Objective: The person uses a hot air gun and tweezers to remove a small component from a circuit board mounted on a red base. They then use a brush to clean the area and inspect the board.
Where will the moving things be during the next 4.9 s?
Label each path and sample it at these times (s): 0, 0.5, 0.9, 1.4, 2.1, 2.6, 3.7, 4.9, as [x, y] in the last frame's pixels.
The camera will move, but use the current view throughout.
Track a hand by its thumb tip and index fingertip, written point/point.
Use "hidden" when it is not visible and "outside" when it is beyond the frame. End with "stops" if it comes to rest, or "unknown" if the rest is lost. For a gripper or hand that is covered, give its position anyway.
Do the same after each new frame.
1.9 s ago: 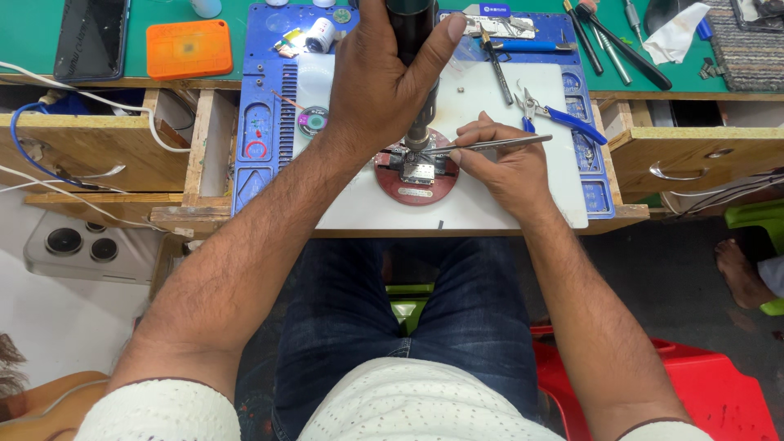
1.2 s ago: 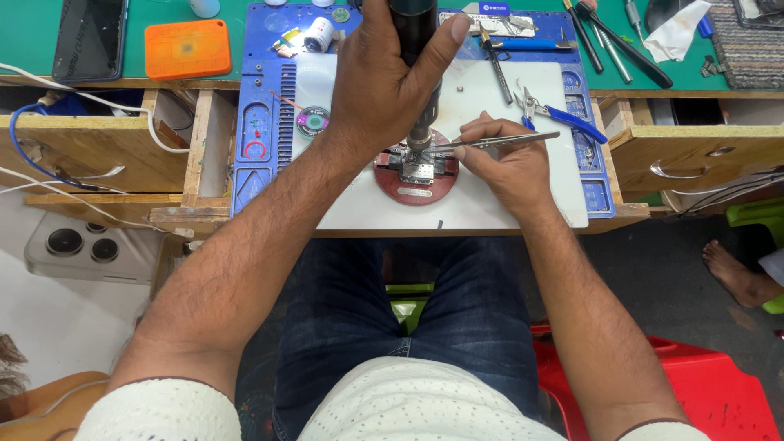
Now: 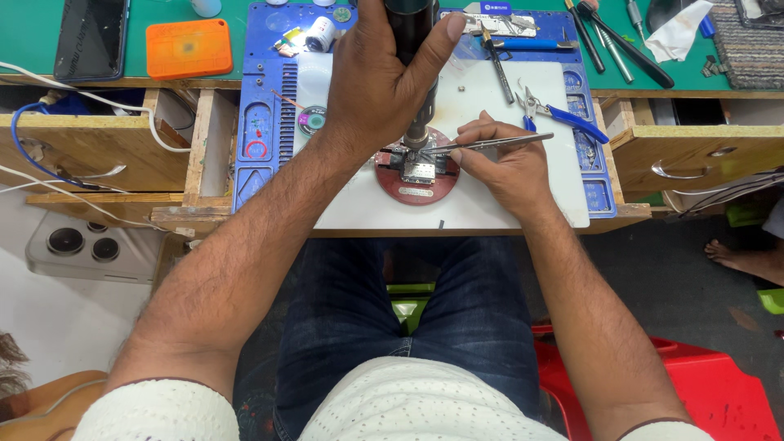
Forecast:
black hot air gun: [412, 49] [412, 49] [414, 49] [414, 48] [112, 220] [83, 337] [98, 344] hidden
metal tweezers: [493, 143] [492, 143] [492, 144] [492, 142] [510, 58] [483, 44] [485, 153] [475, 150]
left hand: [453, 34]/outside [452, 34]/outside [453, 32]/outside [453, 30]/outside [76, 180]/[85, 158] [27, 309]/[32, 291] [56, 325]/[39, 284] outside

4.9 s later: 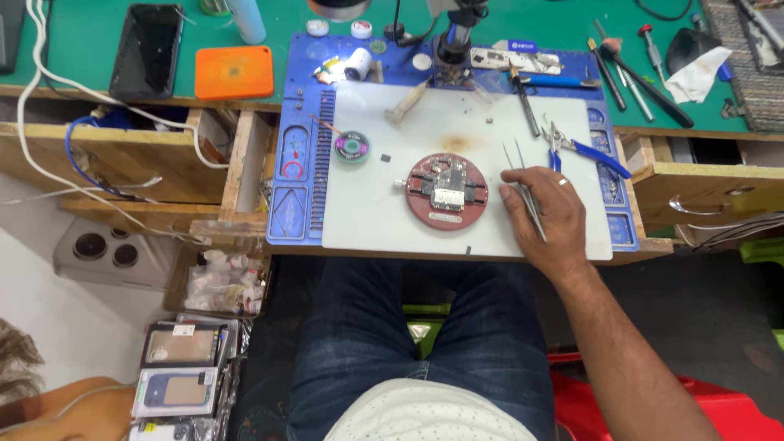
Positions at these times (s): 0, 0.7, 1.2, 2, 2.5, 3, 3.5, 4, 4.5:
metal tweezers: [526, 194] [519, 187] [522, 187] [538, 181] stops
phone circuit board: [448, 184] [448, 184] [448, 184] [448, 184] [448, 184] [453, 187] [458, 182] [452, 166] [447, 183]
left hand: [46, 185]/[25, 148] [137, 51]/[125, 34] [177, 77]/[166, 56] [400, 182]/[408, 167] [396, 191]/[400, 159] [428, 213]/[426, 172] [447, 200]/[438, 162] [443, 139]/[431, 152] [430, 174]/[420, 142]
right hand: [505, 188]/[510, 177] [500, 191]/[504, 177] [503, 191]/[507, 177] [453, 231]/[476, 163] [458, 242]/[481, 171] [474, 227]/[499, 165] [486, 213]/[506, 162] [493, 210]/[509, 162] [496, 209]/[512, 162]

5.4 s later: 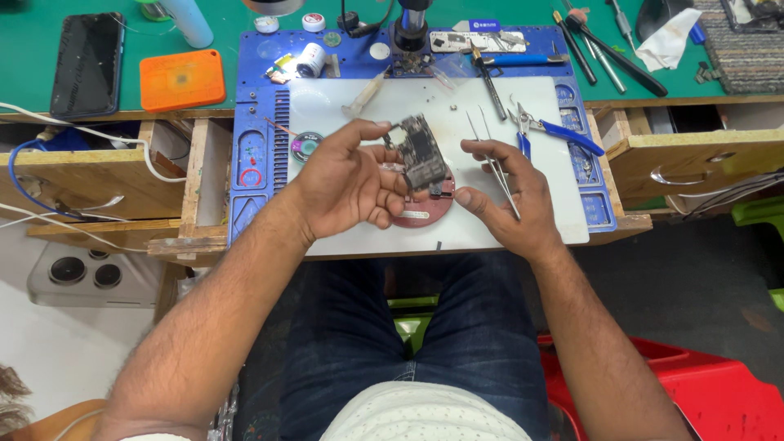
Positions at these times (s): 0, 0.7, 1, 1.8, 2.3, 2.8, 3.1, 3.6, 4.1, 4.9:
phone circuit board: [419, 152] [422, 164] [421, 164] [409, 177] [406, 178] [408, 176] [428, 186] [423, 187] [417, 186] [410, 186]
left hand: [380, 122]/[417, 161] [390, 127]/[417, 176] [389, 126]/[420, 177] [401, 149]/[391, 168] [391, 209]/[402, 126] [394, 207]/[407, 126] [413, 231]/[407, 125] [413, 232]/[399, 123] [412, 223]/[398, 139] [405, 219]/[390, 148]
right hand: [456, 197]/[471, 147] [455, 198]/[470, 149] [456, 198]/[470, 149] [457, 198]/[472, 147] [457, 197]/[474, 148] [457, 197]/[472, 149] [456, 199]/[470, 150] [456, 197]/[471, 151] [437, 216]/[457, 148] [483, 255]/[470, 153]

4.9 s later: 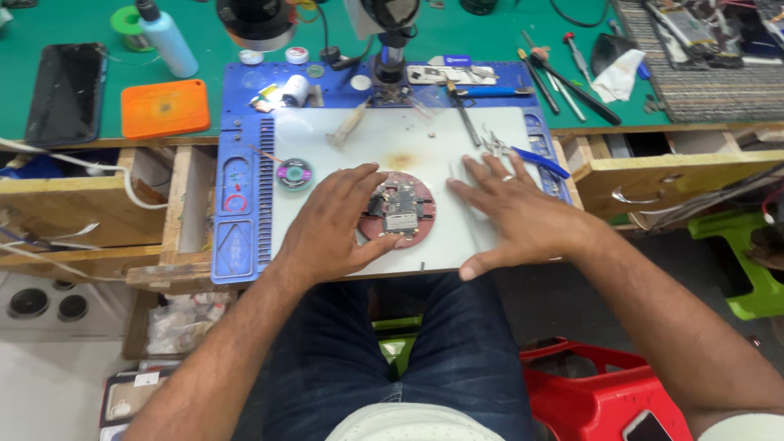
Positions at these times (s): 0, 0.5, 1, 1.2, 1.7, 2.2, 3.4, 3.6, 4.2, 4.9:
light blue squeeze bottle: [168, 43] [168, 43] [169, 20] [145, 26] [340, 214] [340, 225] [194, 31] [198, 50] stops
black-handled brush: [576, 89] [552, 65] [565, 79] [568, 83] [467, 178] [466, 180] [486, 171] [481, 176] [448, 177] [450, 182]
left hand: [397, 240]/[382, 173] [232, 91]/[182, 65] [188, 29]/[157, 13] [168, 40]/[122, 14] [343, 234]/[344, 186] [336, 244]/[344, 201] [211, 42]/[171, 11] [241, 58]/[173, 16] [409, 240]/[389, 158] [410, 242]/[383, 157]
right hand: [471, 273]/[455, 177] [558, 90]/[553, 78] [563, 90]/[564, 78] [573, 87]/[568, 74] [468, 184]/[453, 173] [463, 184]/[448, 171] [486, 181]/[475, 170] [476, 186]/[467, 176] [447, 190]/[439, 180] [453, 191]/[443, 186]

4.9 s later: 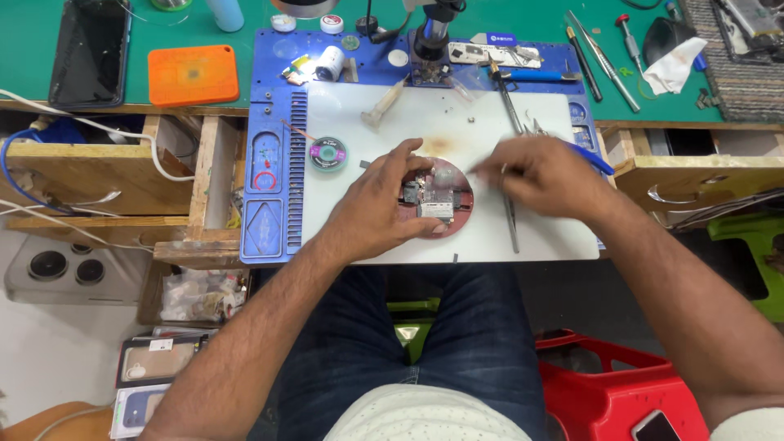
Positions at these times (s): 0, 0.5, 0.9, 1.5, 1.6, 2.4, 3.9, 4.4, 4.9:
black-handled brush: [492, 174] [495, 190] [505, 164] [495, 176] [510, 154] [630, 74] [622, 104] stops
left hand: [440, 233]/[418, 142] [435, 231]/[418, 141] [428, 228]/[421, 147] [425, 222]/[424, 157] [425, 221]/[426, 157] [416, 219]/[420, 147] [436, 213]/[416, 147] [439, 215]/[418, 147] [442, 219]/[418, 147]
right hand: [488, 182]/[477, 176] [488, 185]/[475, 178] [488, 173]/[480, 165] [488, 171]/[481, 164] [492, 170]/[485, 161] [622, 82]/[617, 59] unknown

